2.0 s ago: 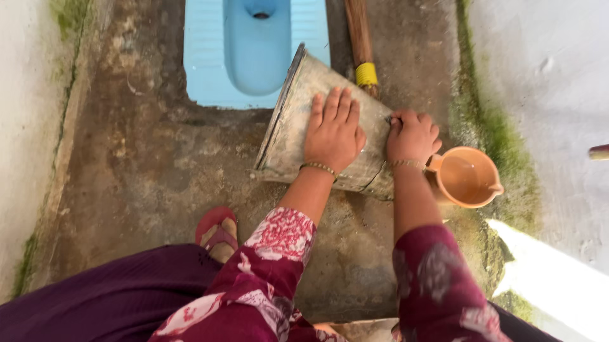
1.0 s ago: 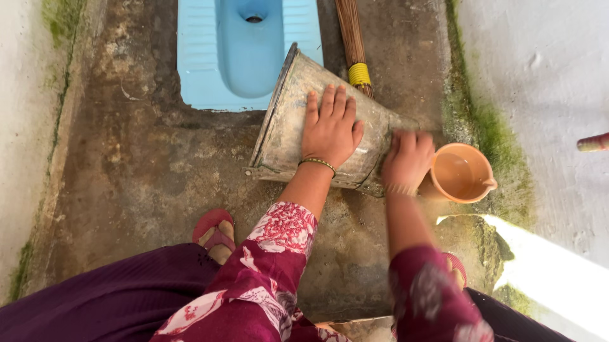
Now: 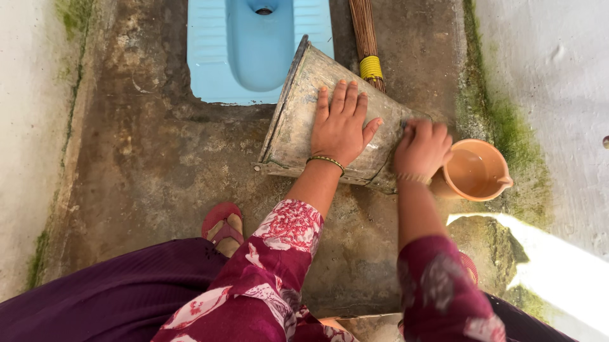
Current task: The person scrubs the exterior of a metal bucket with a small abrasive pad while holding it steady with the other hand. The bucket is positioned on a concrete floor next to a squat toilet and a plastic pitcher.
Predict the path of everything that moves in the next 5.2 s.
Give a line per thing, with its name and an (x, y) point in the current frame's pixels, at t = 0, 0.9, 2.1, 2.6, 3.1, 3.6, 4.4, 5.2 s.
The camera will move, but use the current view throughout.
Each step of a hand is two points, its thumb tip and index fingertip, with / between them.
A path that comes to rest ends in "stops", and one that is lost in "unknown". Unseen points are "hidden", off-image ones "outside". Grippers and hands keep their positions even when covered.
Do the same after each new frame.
weathered metal bucket: (335, 122) (337, 122) (338, 139) (336, 133) (333, 132) (333, 133) (333, 130) (334, 120)
small dark scouring pad: (405, 127) (409, 114) (426, 153) (364, 146) (406, 151) (412, 136) (417, 126) (403, 150)
left hand: (379, 119)/(361, 93) (372, 117)/(359, 93) (301, 99)/(278, 96) (353, 116)/(344, 93) (354, 115)/(343, 92) (352, 118)/(343, 95) (358, 119)/(346, 95) (367, 113)/(362, 99)
right hand: (409, 127)/(412, 126) (412, 114)/(413, 111) (422, 150)/(430, 146) (374, 153)/(369, 141) (413, 157)/(408, 145) (421, 135)/(414, 132) (419, 124)/(416, 122) (409, 156)/(402, 149)

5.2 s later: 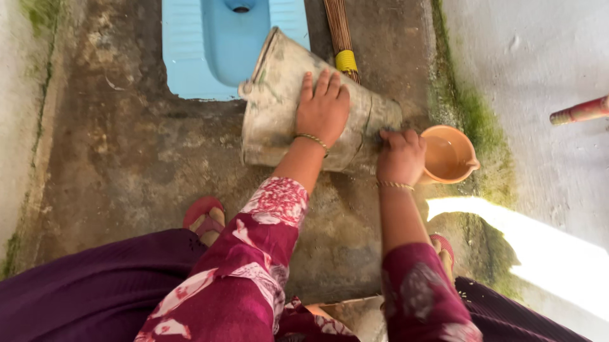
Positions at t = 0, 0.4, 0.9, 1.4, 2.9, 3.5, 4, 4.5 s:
small dark scouring pad: (383, 139) (387, 140) (386, 142) (365, 143) (364, 125) (383, 146) (395, 133) (386, 120)
left hand: (347, 103)/(342, 90) (350, 103)/(343, 81) (352, 101)/(346, 79) (353, 99)/(347, 80) (355, 100)/(350, 79) (354, 99)/(348, 79) (356, 98)/(350, 77) (356, 105)/(350, 82)
right hand: (389, 144)/(382, 138) (395, 143)/(388, 136) (391, 143)/(385, 140) (373, 147)/(365, 142) (368, 137)/(361, 132) (384, 154)/(380, 149) (397, 132)/(392, 128) (387, 120)/(390, 109)

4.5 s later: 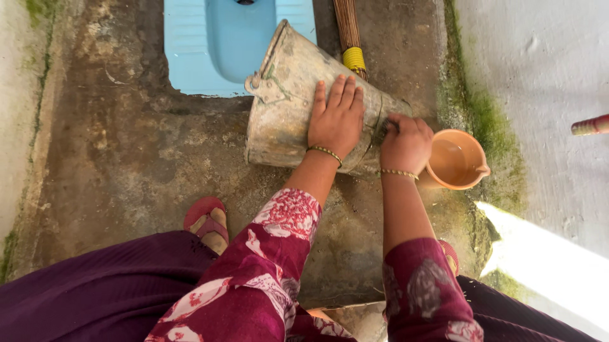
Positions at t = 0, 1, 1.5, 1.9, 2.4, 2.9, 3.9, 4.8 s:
weathered metal bucket: (322, 107) (319, 108) (314, 117) (308, 115) (308, 113) (316, 112) (319, 115) (322, 113)
small dark scouring pad: (391, 125) (384, 130) (355, 125) (365, 121) (334, 116) (289, 109) (311, 120) (359, 115)
left hand: (362, 109)/(357, 86) (357, 104)/(353, 84) (321, 113)/(318, 92) (284, 89)/(266, 66) (255, 96)/(251, 58) (245, 93)/(249, 60) (299, 90)/(278, 56) (320, 106)/(315, 99)
right hand: (392, 125)/(395, 114) (386, 134)/(385, 127) (357, 127)/(358, 118) (366, 123)/(366, 114) (341, 118)/(338, 108) (300, 114)/(293, 101) (312, 132)/(307, 118) (361, 130)/(363, 105)

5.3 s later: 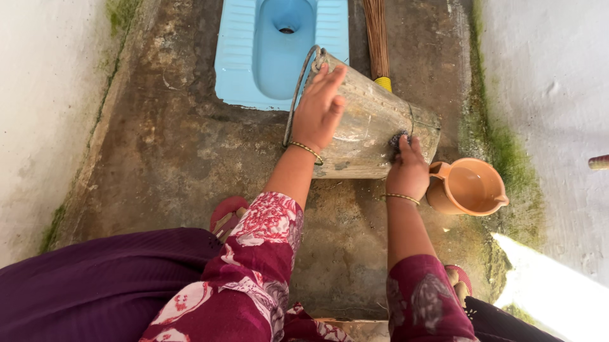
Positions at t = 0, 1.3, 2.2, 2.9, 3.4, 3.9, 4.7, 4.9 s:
weathered metal bucket: (361, 123) (371, 123) (351, 138) (349, 136) (355, 141) (355, 138) (346, 133) (350, 136)
small dark scouring pad: (400, 141) (440, 158) (362, 128) (338, 122) (315, 130) (344, 95) (376, 140) (411, 144)
left hand: (337, 104)/(347, 69) (319, 107)/(322, 105) (333, 107)/(315, 85) (284, 102)/(306, 84) (260, 97)/(308, 90) (290, 100)/(308, 95) (352, 131)/(345, 107) (363, 134)/(352, 105)
right hand: (404, 150)/(401, 135) (426, 157)/(444, 149) (363, 152)/(358, 124) (339, 143)/(333, 127) (314, 153)/(305, 130) (350, 98)/(342, 92) (378, 152)/(372, 140) (418, 151)/(412, 139)

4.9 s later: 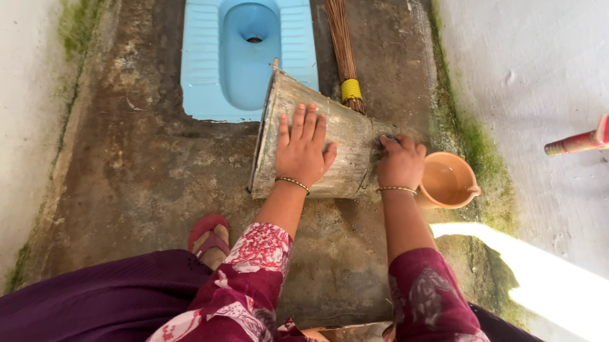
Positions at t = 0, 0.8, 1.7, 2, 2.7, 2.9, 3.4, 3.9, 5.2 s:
small dark scouring pad: (383, 144) (377, 131) (379, 147) (385, 132) (386, 147) (384, 160) (388, 161) (381, 136) (382, 136)
left hand: (334, 140)/(320, 113) (341, 134)/(329, 112) (343, 134)/(336, 114) (344, 134)/(335, 113) (348, 131)/(335, 110) stops
right hand: (390, 151)/(383, 139) (384, 140)/(376, 127) (387, 152)/(377, 142) (397, 140)/(385, 129) (392, 154)/(385, 140) (389, 167)/(383, 153) (390, 170)/(387, 158) (388, 140)/(384, 130) (389, 144)/(385, 129)

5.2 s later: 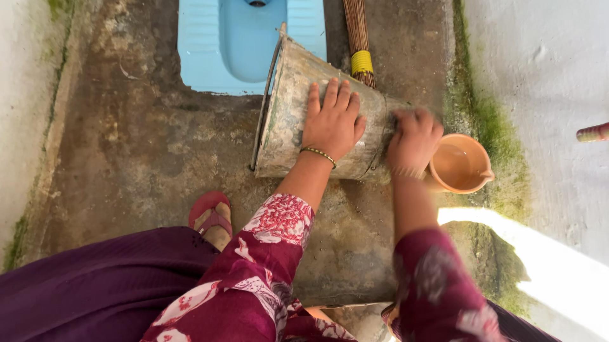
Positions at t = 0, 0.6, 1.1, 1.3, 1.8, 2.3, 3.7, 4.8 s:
small dark scouring pad: (394, 120) (397, 116) (393, 108) (381, 119) (382, 108) (382, 115) (400, 123) (391, 160)
left hand: (362, 117)/(352, 93) (359, 116)/(352, 93) (361, 116)/(353, 93) (357, 114)/(352, 92) (356, 117)/(351, 97) (359, 115)/(354, 94) (344, 98)/(333, 79) (367, 125)/(362, 98)
right hand: (401, 128)/(398, 113) (402, 122)/(397, 112) (398, 111)/(393, 103) (387, 123)/(384, 116) (387, 112)/(384, 103) (387, 116)/(382, 109) (409, 123)/(400, 113) (387, 173)/(380, 156)

